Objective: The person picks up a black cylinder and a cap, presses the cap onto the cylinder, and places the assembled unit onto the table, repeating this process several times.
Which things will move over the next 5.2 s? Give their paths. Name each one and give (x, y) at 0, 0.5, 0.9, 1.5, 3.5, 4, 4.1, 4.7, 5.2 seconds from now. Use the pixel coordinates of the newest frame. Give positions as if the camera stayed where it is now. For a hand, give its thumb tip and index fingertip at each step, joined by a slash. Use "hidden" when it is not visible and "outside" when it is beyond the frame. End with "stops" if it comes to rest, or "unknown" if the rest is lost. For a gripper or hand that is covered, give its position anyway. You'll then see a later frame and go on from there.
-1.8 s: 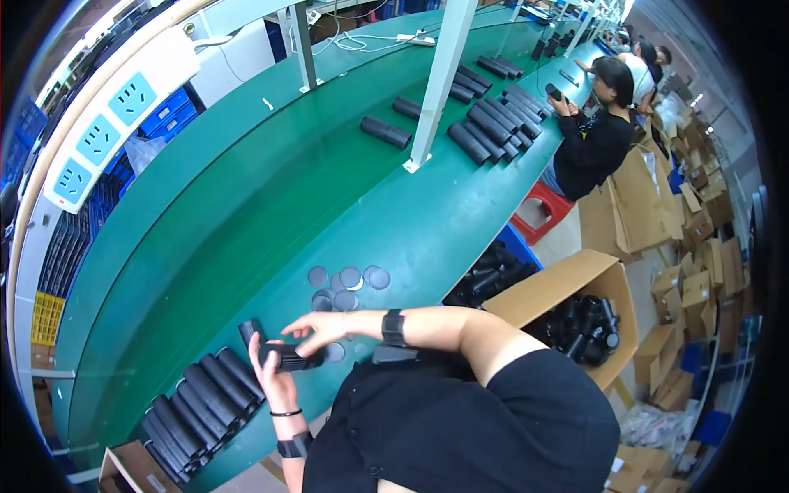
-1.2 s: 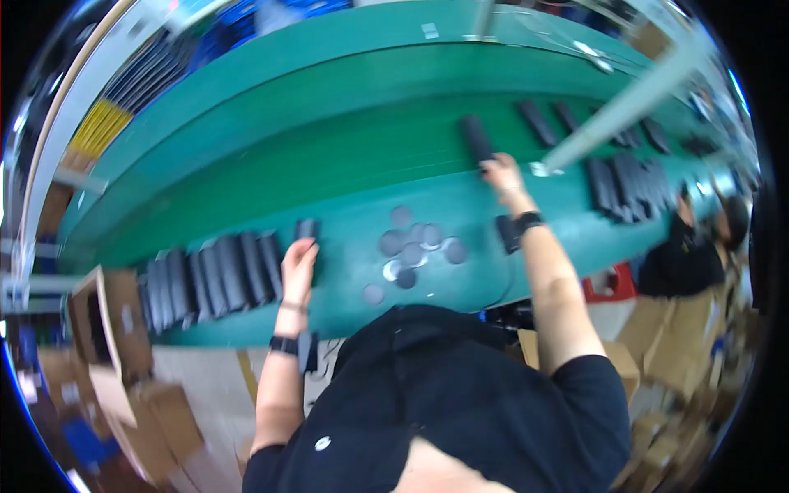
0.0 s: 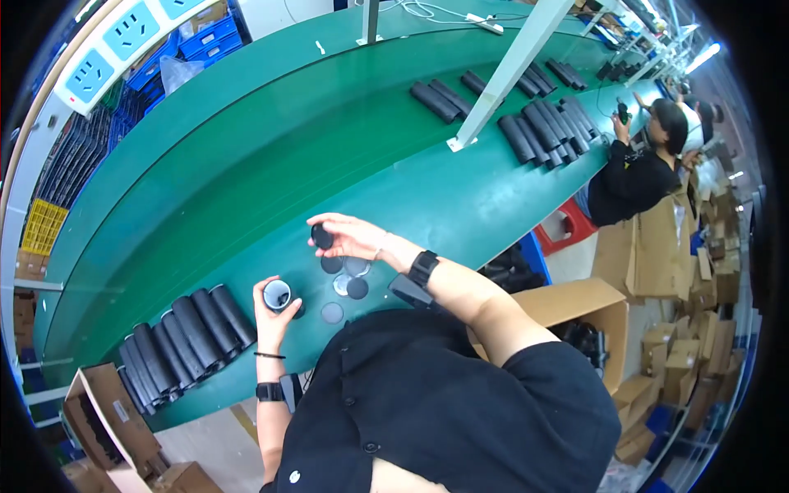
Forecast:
black ribbed cylinder: (282, 299) (297, 289) (320, 303) (300, 293) (303, 285) (320, 288) (320, 285) (319, 291) (311, 293)
round black cap: (322, 235) (363, 224) (331, 274) (331, 247) (334, 259) (315, 282) (319, 278) (344, 295) (343, 279)
left hand: (298, 301)/(273, 279) (312, 292)/(287, 266) (331, 319)/(325, 277) (310, 301)/(294, 267) (321, 295)/(300, 268) (337, 295)/(311, 267) (339, 294)/(313, 266) (315, 290)/(311, 277) (311, 292)/(303, 274)
right hand: (327, 226)/(313, 221) (379, 204)/(347, 202) (327, 262)/(308, 265) (345, 246)/(319, 235) (348, 251)/(324, 239) (329, 293)/(303, 271) (334, 289)/(306, 264) (355, 303)/(327, 291) (342, 295)/(317, 276)

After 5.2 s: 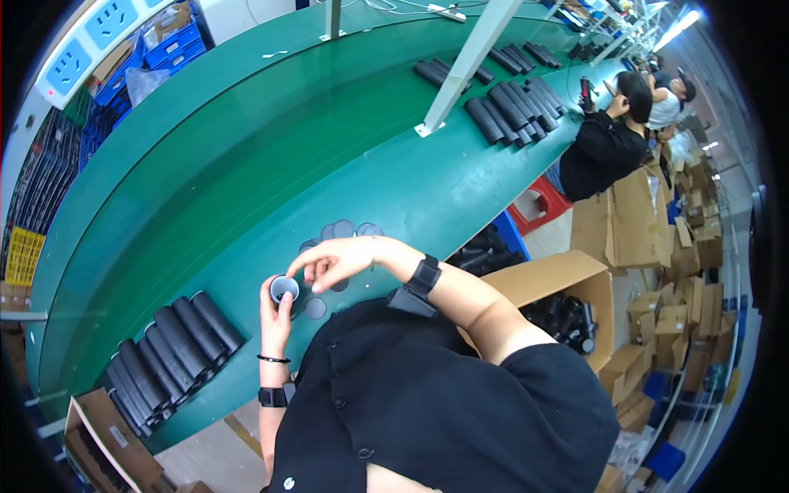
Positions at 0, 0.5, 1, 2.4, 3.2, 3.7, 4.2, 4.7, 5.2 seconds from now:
black ribbed cylinder: (288, 295) (240, 323) (227, 343) (220, 347) (235, 312) (288, 297) (302, 314) (300, 305) (297, 314)
round black cap: (280, 299) (233, 307) (209, 349) (210, 349) (251, 320) (284, 297) (297, 316) (294, 307) (291, 316)
left hand: (289, 293)/(278, 277) (314, 299)/(288, 274) (315, 292)/(290, 272) (311, 289)/(291, 271) (301, 296)/(285, 277) (299, 307)/(274, 277) (297, 310)/(269, 281) (293, 305)/(266, 276) (293, 307)/(262, 278)
right hand: (319, 291)/(292, 276) (329, 242)/(298, 241) (318, 287)/(286, 276) (314, 290)/(283, 283) (299, 301)/(280, 295) (285, 301)/(271, 298) (279, 302)/(268, 302) (278, 298)/(266, 294) (277, 302)/(265, 300)

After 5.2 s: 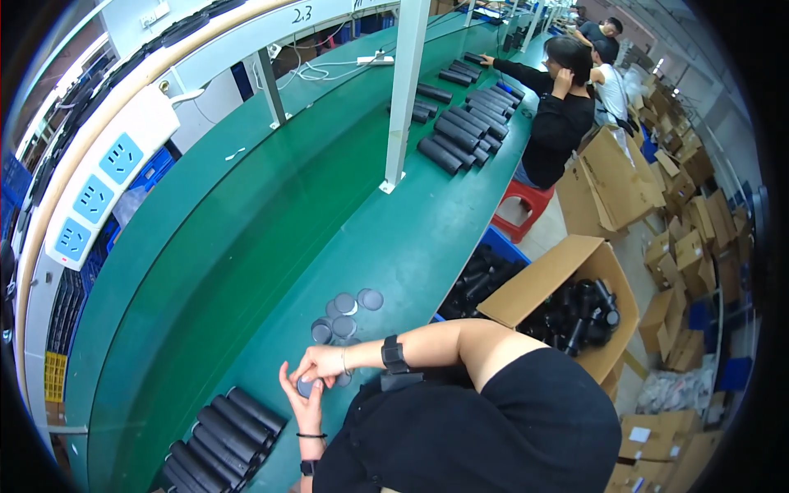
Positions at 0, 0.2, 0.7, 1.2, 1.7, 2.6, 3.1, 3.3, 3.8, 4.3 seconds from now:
black ribbed cylinder: (312, 385) (314, 377) (295, 384) (360, 310) (407, 229) (344, 160) (366, 142) stops
round black cap: (307, 387) (308, 379) (290, 386) (328, 327) (383, 228) (328, 151) (349, 132) stops
left hand: (320, 380)/(286, 362) (320, 379)/(284, 358) (313, 381)/(281, 359) (272, 354)/(289, 340) (308, 302)/(321, 287) (317, 333)/(319, 329) (390, 240)/(386, 249) (541, 192)/(526, 200) (662, 217)/(648, 205) (670, 246)/(659, 225)
right hand: (304, 379)/(293, 380) (301, 373)/(291, 375) (300, 376)/(288, 374) (357, 355)/(320, 335) (390, 305)/(360, 292) (333, 211)/(338, 188) (389, 251)/(384, 247) (425, 259)/(421, 259) (434, 257)/(431, 258) (432, 259)/(426, 259)

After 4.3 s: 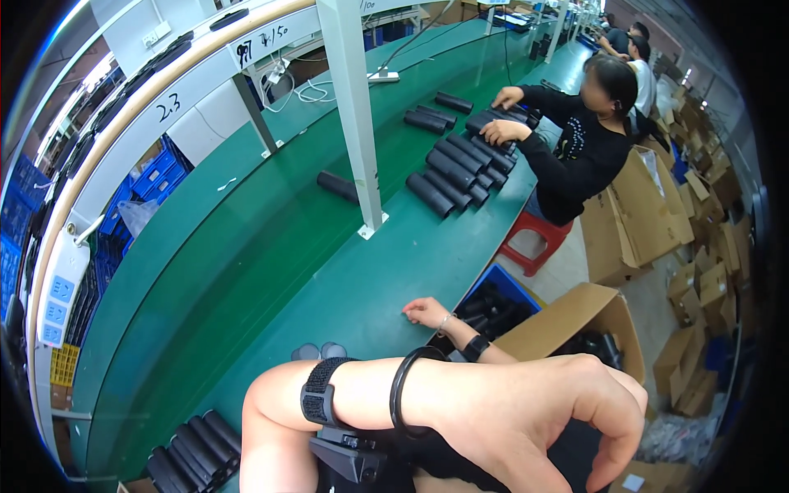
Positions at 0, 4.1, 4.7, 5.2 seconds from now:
black ribbed cylinder: (339, 187) (339, 187) (384, 160) (383, 139)
round black cap: (320, 179) (320, 179) (355, 137) (367, 124)
left hand: outside/(587, 487) (288, 387)/(291, 389) (267, 413)/(270, 416) (275, 389)/(276, 389)
right hand: (406, 313)/(402, 311) (582, 302)/(573, 320) (389, 169)/(396, 151) (393, 163)/(402, 144)

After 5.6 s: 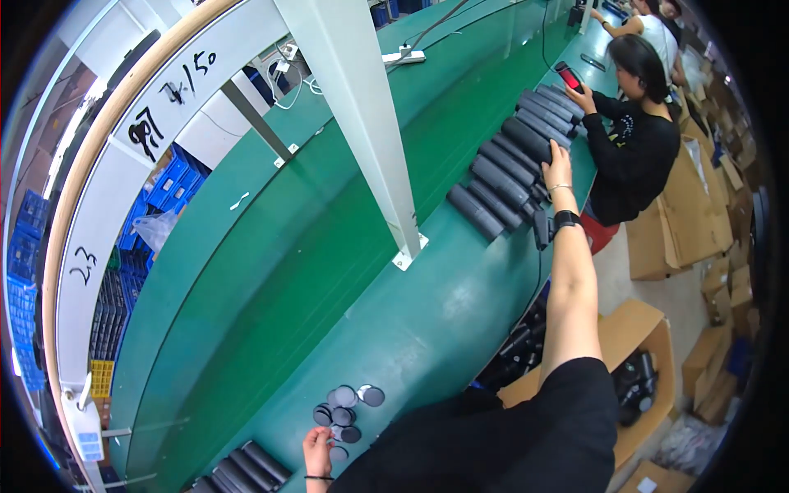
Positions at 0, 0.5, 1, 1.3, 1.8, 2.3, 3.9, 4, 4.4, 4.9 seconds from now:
black ribbed cylinder: hidden (256, 463) (256, 463) (251, 460) (260, 465) (319, 423) (351, 404) stops
round black cap: hidden hidden hidden hidden hidden (303, 423) (308, 450) (308, 449) (319, 456) (339, 446)
left hand: (326, 430)/(327, 430) (318, 437)/(323, 436) (238, 460)/(219, 469) (241, 467)/(214, 464) (244, 488)/(225, 479) (299, 465)/(272, 448) (333, 452)/(307, 430) stops
right hand: (545, 164)/(552, 140) (454, 288)/(449, 283) (391, 400)/(378, 395) (366, 419)/(354, 415) (356, 438)/(336, 445) (300, 420)/(295, 419) (325, 453)/(294, 446) (326, 453)/(295, 445) (336, 461)/(296, 446) (352, 446)/(323, 443)

